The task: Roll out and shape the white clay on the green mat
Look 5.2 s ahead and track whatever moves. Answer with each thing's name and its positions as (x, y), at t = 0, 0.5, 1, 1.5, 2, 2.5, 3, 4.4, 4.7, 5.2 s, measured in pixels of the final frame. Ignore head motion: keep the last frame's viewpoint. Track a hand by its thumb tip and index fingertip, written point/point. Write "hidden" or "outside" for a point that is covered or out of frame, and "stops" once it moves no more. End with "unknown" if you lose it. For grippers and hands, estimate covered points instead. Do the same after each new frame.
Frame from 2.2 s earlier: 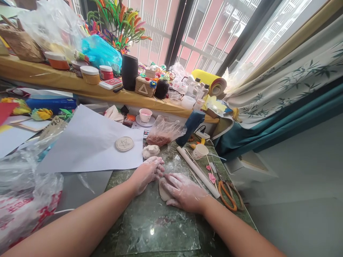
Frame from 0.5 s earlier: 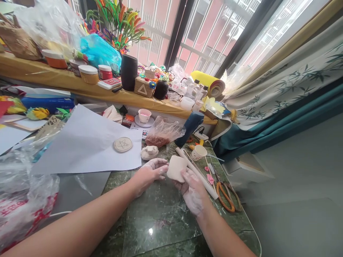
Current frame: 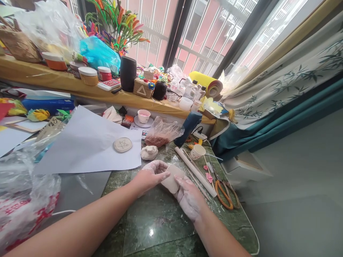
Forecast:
flat white clay slab: (173, 179) (172, 185) (172, 190) stops
wooden rolling pin: (196, 171) (196, 171) (196, 171) (195, 169) (195, 170) (194, 176) (187, 189) (186, 185) (188, 184) (187, 191)
left hand: (172, 174)/(168, 169) (164, 158)/(163, 163) (163, 156)/(163, 163) (168, 164)/(166, 170) (170, 165)/(168, 171) (174, 162)/(175, 160) (179, 173)/(183, 166) (181, 170)/(184, 161) (182, 167)/(184, 160) (173, 178)/(180, 165)

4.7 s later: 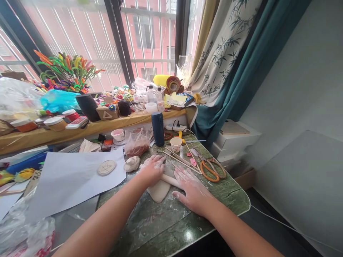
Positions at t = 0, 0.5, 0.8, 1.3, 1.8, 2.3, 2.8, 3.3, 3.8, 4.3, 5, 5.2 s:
wooden rolling pin: (167, 178) (162, 185) (161, 195) (159, 188) (165, 177) (162, 184) (160, 197) (160, 195) (156, 181) (158, 181) (161, 183) (157, 180)
left hand: (164, 165)/(166, 158) (156, 179)/(160, 165) (148, 193)/(154, 174) (153, 187)/(155, 170) (161, 168)/(161, 159) (157, 181)/(159, 166) (148, 212)/(154, 186) (150, 216)/(153, 186) (154, 194)/(150, 173) (159, 204)/(156, 177) (164, 216)/(162, 184) (156, 199)/(156, 176)
right hand: (175, 194)/(173, 172) (168, 235)/(166, 192) (160, 249)/(158, 210) (164, 224)/(163, 192) (169, 185)/(166, 169) (168, 206)/(163, 181) (170, 238)/(161, 210) (173, 214)/(168, 193) (164, 176)/(159, 165) (164, 176)/(158, 166) (169, 184)/(162, 170) (160, 175)/(156, 164)

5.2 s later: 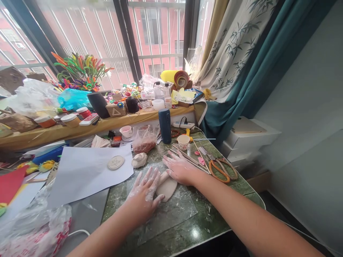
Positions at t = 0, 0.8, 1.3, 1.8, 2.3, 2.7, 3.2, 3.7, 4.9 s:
wooden rolling pin: (163, 177) (165, 180) (162, 187) (164, 184) (165, 177) (166, 179) (163, 192) (158, 166) (159, 170)
left hand: (162, 196)/(162, 173) (158, 199)/(163, 178) (160, 213)/(163, 186) (157, 200)/(163, 180) (156, 188)/(160, 170) (155, 181)/(158, 173) (151, 190)/(158, 186) (146, 174)/(147, 168) (148, 176)/(149, 171)
right hand: (167, 172)/(163, 161) (170, 191)/(171, 169) (172, 219)/(173, 189) (187, 202)/(175, 189) (190, 187)/(178, 174) (189, 187)/(179, 176) (184, 207)/(177, 202) (173, 205)/(176, 172) (171, 189)/(170, 177)

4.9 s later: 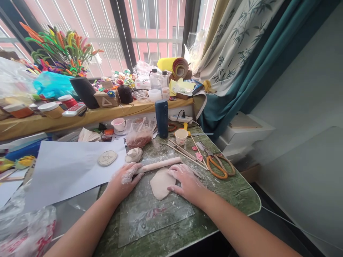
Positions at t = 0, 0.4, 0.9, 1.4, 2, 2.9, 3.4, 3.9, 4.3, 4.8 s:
wooden rolling pin: (154, 166) (154, 166) (155, 163) (156, 173) (156, 182) (149, 160) (143, 165) (143, 166) (152, 164) (152, 171)
left hand: (143, 173)/(143, 167) (142, 173)/(143, 167) (140, 171)/(142, 165) (144, 182)/(149, 164) (142, 202)/(148, 180) (140, 168)/(144, 168) (140, 166)/(145, 170) (141, 169)/(145, 174) (145, 177)/(150, 174) (143, 180)/(141, 182)
right hand: (167, 186)/(166, 173) (163, 188)/(165, 169) (168, 181)/(168, 162) (178, 177)/(170, 166) (181, 197)/(171, 181) (182, 146)/(178, 139) (173, 143)/(179, 143) (170, 140)/(171, 141) (152, 179)/(145, 168) (161, 172)/(162, 172)

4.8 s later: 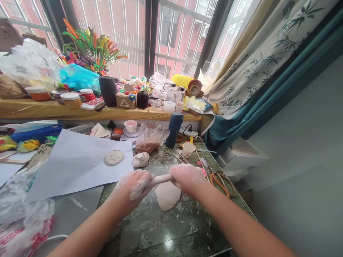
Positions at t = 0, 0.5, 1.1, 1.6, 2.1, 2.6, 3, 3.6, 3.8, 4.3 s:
wooden rolling pin: (162, 178) (159, 171) (153, 169) (155, 168) (166, 181) (161, 180) (163, 181) (166, 189) (167, 192) (159, 189)
left hand: (153, 186)/(151, 188) (153, 179)/(147, 187) (147, 173)/(149, 184) (147, 177)/(144, 189) (155, 192)/(153, 192) (145, 185)/(142, 187) (148, 185)/(153, 180) (151, 194)/(157, 185) (152, 200)/(155, 196) (152, 214)/(148, 188)
right hand: (170, 181)/(171, 182) (178, 161)/(181, 154) (181, 153)/(187, 156) (160, 189)/(149, 177) (162, 186)/(163, 185) (185, 179)/(186, 178) (183, 184)/(177, 175) (191, 210)/(180, 190) (193, 216)/(180, 196) (174, 186)/(168, 171)

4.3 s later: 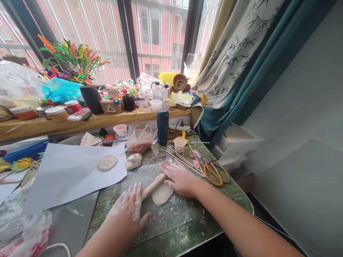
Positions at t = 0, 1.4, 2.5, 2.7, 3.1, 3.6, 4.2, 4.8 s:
wooden rolling pin: (153, 186) (161, 191) (161, 190) (163, 184) (164, 184) (158, 180) (150, 186) (158, 183)
left hand: (148, 211)/(143, 187) (156, 249)/(159, 203) (155, 256)/(158, 203) (160, 217)/(161, 184) (170, 229)/(168, 190) (164, 218)/(164, 185) (145, 190)/(145, 173) (162, 230)/(163, 191)
right hand: (166, 182)/(160, 168) (181, 193)/(169, 178) (178, 196)/(168, 180) (172, 183)/(164, 174) (166, 177)/(161, 168) (160, 173)/(157, 163) (151, 160)/(150, 160) (161, 172)/(158, 165)

